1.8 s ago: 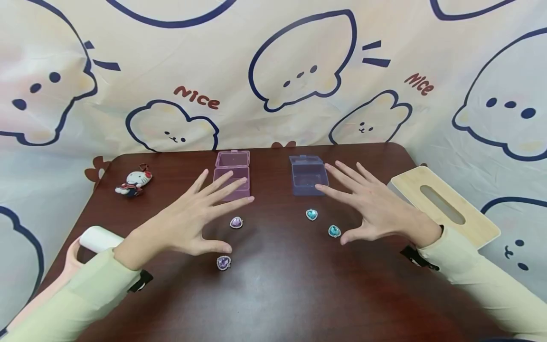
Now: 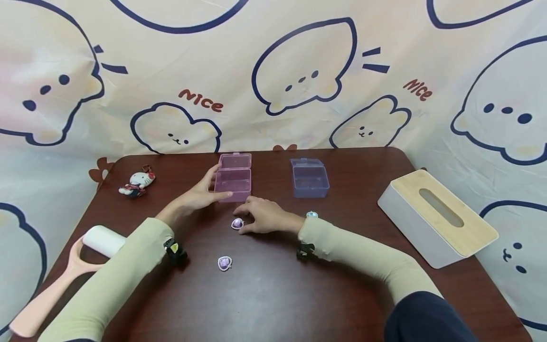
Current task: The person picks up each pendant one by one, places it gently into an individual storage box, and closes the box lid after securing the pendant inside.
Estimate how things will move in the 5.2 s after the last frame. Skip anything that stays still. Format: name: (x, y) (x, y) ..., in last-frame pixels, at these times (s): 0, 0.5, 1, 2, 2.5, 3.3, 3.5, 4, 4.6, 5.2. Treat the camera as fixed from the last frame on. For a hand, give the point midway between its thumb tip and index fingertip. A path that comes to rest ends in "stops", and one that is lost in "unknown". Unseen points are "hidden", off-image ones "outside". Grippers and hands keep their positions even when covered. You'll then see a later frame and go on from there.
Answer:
purple heart pendant: (238, 223) (237, 224) (239, 223) (232, 204) (231, 188) (228, 175) (226, 175) (225, 178) (223, 181) hidden
right hand: (230, 224) (230, 226) (231, 225) (224, 206) (224, 190) (222, 178) (219, 179) (218, 182) stops

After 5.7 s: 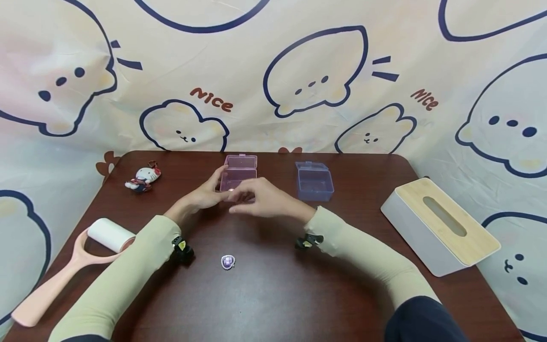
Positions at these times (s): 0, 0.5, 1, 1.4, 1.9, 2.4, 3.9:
purple heart pendant: (228, 261) (228, 261) (230, 261) (232, 254) (238, 221) (244, 201) (251, 174)
right hand: (224, 207) (224, 262) (222, 264) (224, 257) (229, 224) (235, 205) (242, 176)

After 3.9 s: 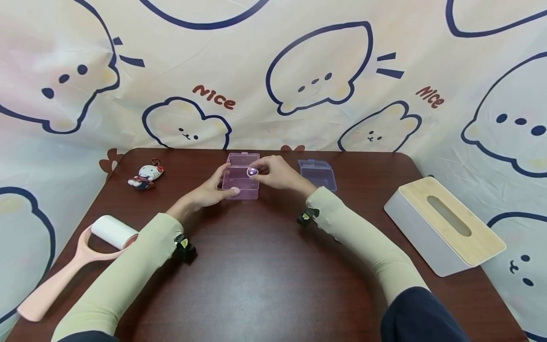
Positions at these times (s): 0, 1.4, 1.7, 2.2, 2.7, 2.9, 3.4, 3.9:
purple heart pendant: (253, 172) (246, 189) stops
left hand: (228, 175) (228, 175) (230, 166) (290, 169) (303, 171) stops
right hand: (244, 174) (252, 171) (273, 172) (311, 196) (316, 220) (313, 221) stops

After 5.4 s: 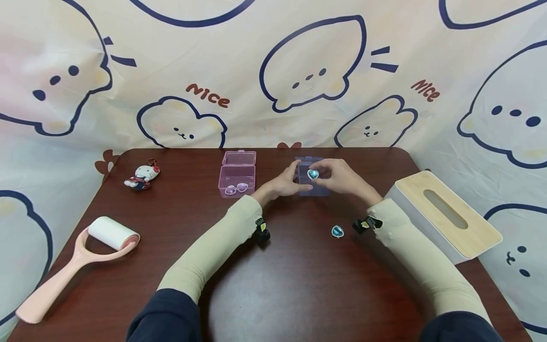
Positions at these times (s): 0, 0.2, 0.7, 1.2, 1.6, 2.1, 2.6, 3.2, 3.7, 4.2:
teal heart pendant: (338, 232) (338, 232) (338, 232) (338, 232) (338, 232) (338, 232) (338, 230) (334, 217) (331, 196) (329, 180)
right hand: (307, 176) (305, 176) (301, 177) (300, 178) (311, 181) (329, 224) (330, 233) (327, 219) (324, 198) (322, 182)

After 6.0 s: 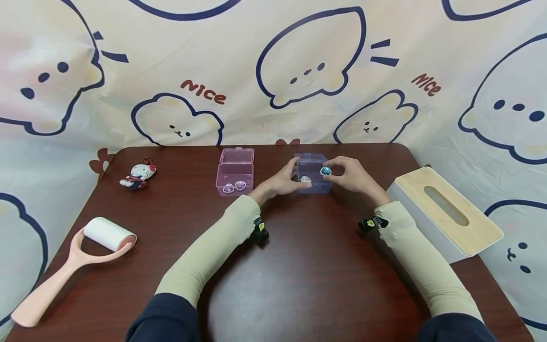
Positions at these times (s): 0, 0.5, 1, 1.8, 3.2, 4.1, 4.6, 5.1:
teal heart pendant: (326, 171) (320, 183) stops
right hand: (319, 172) (321, 167) (321, 153) (318, 153) (326, 138) (324, 168) (320, 173) (316, 170)

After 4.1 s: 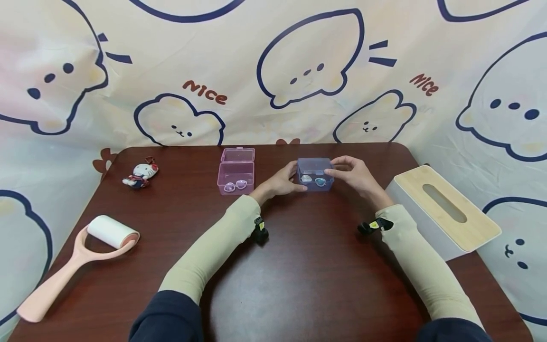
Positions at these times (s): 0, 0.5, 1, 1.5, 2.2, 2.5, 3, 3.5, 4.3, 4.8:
left hand: (299, 174) (300, 168) (300, 165) (286, 144) (220, 172) stops
right hand: (323, 167) (320, 172) (316, 169) (292, 156) (247, 148) (245, 155) (245, 147) (243, 133) (239, 145) (240, 160)

